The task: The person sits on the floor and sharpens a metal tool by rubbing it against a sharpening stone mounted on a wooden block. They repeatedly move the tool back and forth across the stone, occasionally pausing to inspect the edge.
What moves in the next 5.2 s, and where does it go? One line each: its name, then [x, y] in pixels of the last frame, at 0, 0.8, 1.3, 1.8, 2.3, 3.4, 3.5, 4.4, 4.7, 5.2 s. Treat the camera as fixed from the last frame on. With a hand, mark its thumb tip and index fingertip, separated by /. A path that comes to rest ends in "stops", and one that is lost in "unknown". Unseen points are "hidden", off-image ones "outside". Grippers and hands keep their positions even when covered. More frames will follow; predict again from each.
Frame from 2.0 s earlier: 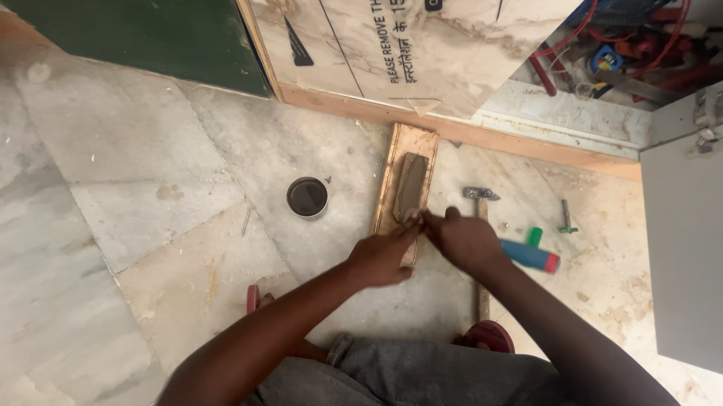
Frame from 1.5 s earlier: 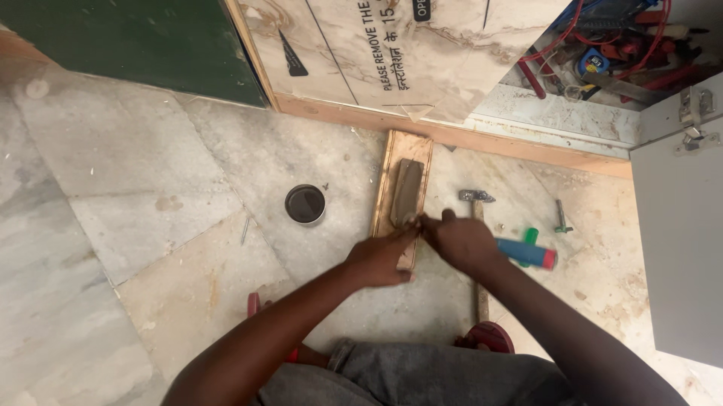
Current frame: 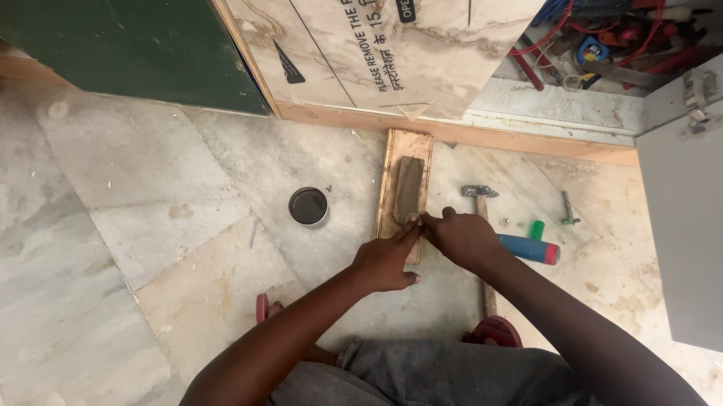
chisel with blue and red handle: [500, 242] [498, 191] [504, 195] [501, 199] [499, 202] [494, 197] [494, 200] [495, 209] [503, 239] [505, 228]
left hand: [414, 279]/[416, 221] [427, 236]/[424, 180] [431, 235]/[427, 180] [427, 238]/[425, 183] [418, 241]/[422, 187] [426, 234]/[422, 182] [429, 237]/[423, 183] [424, 247]/[420, 192] [423, 278]/[421, 217] [426, 270]/[424, 209]
right hand: [426, 232]/[427, 216] [428, 190]/[433, 179] [434, 189]/[439, 177] [433, 195]/[438, 186] [432, 195]/[435, 186] [429, 191]/[434, 182] [429, 194]/[432, 184] [427, 203]/[430, 193] [430, 229]/[430, 215] [431, 222]/[432, 208]

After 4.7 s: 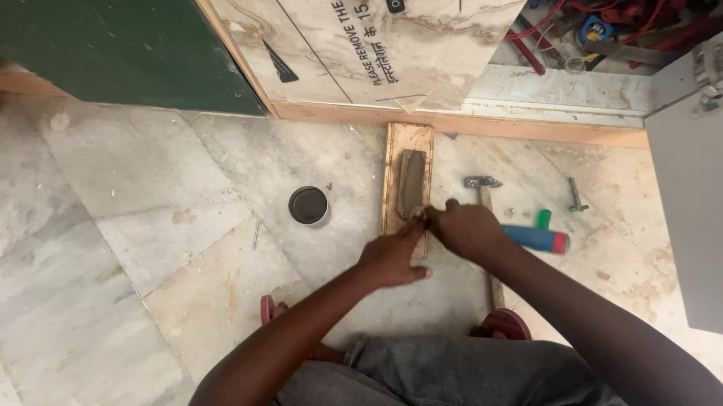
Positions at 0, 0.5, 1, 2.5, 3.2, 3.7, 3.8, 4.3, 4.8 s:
chisel with blue and red handle: [505, 232] [507, 221] [502, 217] [501, 198] [465, 209] [432, 264] [429, 265] [430, 246] [371, 182]
left hand: [426, 274]/[422, 214] [429, 266]/[425, 205] [430, 262]/[423, 201] [431, 241]/[424, 185] [403, 191]/[390, 169] [413, 245]/[397, 251] [410, 247]/[397, 253] [356, 214]/[350, 205] [237, 193]/[238, 183]
right hand: [431, 225]/[432, 211] [432, 218]/[434, 204] [429, 216]/[433, 204] [429, 195]/[434, 187] [448, 160]/[436, 174] [451, 228]/[419, 237] [450, 230]/[413, 238] [410, 241]/[407, 226] [337, 204]/[332, 196]

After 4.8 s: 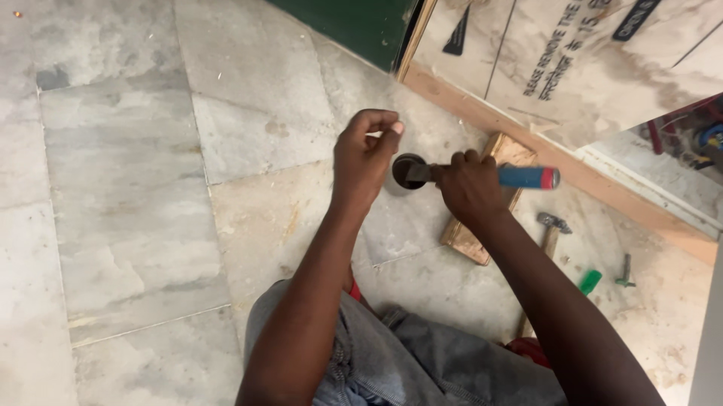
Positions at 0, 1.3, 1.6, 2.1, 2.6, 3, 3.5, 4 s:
chisel with blue and red handle: [486, 175] [596, 258] [559, 247] [580, 250] [600, 254] [577, 256] [589, 261] [590, 269]
left hand: [399, 126]/[396, 117] [472, 204]/[472, 193] [492, 228]/[491, 216] [576, 247]/[591, 212] [589, 232]/[631, 195] [575, 228]/[593, 181] [498, 255]/[511, 214] [491, 270]/[503, 226]
right hand: [441, 181]/[437, 171] [572, 236]/[569, 217] [549, 235]/[560, 220] [607, 240]/[570, 226] [609, 241]/[569, 237] [606, 232]/[559, 232] [525, 235]/[519, 219] [517, 235]/[517, 220]

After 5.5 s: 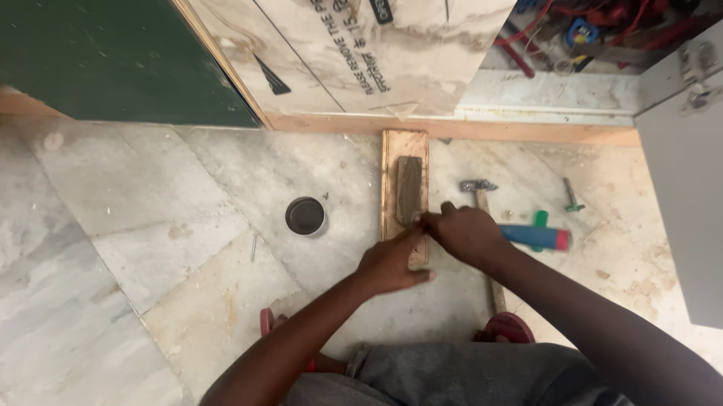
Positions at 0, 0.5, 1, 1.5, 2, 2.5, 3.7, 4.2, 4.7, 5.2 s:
chisel with blue and red handle: [502, 232] [503, 225] [497, 222] [495, 217] [491, 201] [490, 189] [503, 223] stops
left hand: [432, 271]/[425, 213] [426, 274]/[422, 219] [429, 268]/[421, 209] [429, 258]/[420, 203] [430, 237]/[420, 187] [429, 228]/[416, 180] [429, 267]/[419, 212] [432, 273]/[418, 213] [431, 275]/[418, 216] [435, 268]/[423, 211]
right hand: [431, 223]/[427, 215] [428, 223]/[426, 214] [425, 219]/[423, 206] [425, 212]/[429, 204] [423, 194]/[424, 184] [420, 187]/[420, 177] [427, 222]/[422, 206] stops

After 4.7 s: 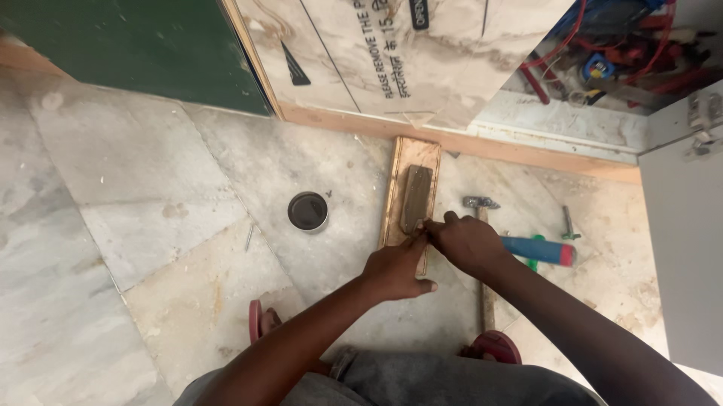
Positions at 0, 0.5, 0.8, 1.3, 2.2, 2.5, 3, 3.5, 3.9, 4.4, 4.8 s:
chisel with blue and red handle: [505, 244] [508, 242] [506, 198] [504, 197] [507, 212] [510, 240] [508, 243] [506, 244] [503, 206] stops
left hand: [431, 286]/[424, 225] [436, 279]/[429, 220] [441, 234]/[436, 190] [442, 231]/[434, 182] [436, 242]/[431, 198] [433, 273]/[429, 218] [430, 280]/[428, 225] [429, 282]/[429, 222] [434, 238]/[431, 193] stops
right hand: [433, 236]/[427, 220] [436, 231]/[429, 217] [437, 194]/[437, 186] [435, 193]/[437, 184] [435, 202]/[435, 191] [436, 228]/[434, 216] [437, 235]/[433, 220] [438, 233]/[434, 219] [435, 199]/[437, 191] stops

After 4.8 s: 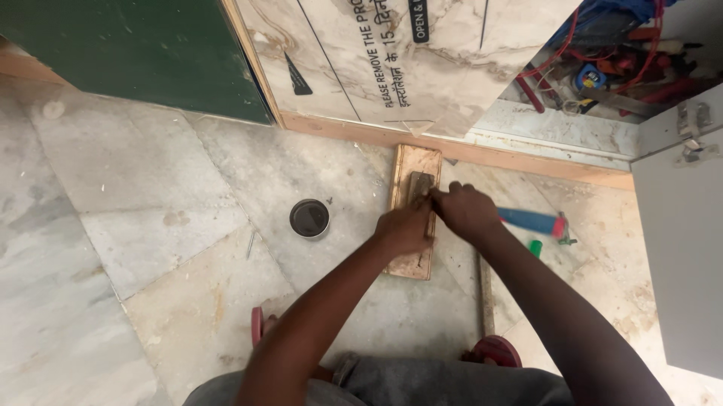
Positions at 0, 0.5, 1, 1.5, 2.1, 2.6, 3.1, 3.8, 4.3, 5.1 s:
left hand: [434, 242]/[430, 198] [427, 247]/[427, 199] [435, 249]/[426, 196] [428, 255]/[425, 204] [433, 235]/[427, 192] [431, 238]/[430, 197] [430, 239]/[428, 204] [433, 253]/[430, 208] [433, 252]/[429, 202] [430, 257]/[426, 212]

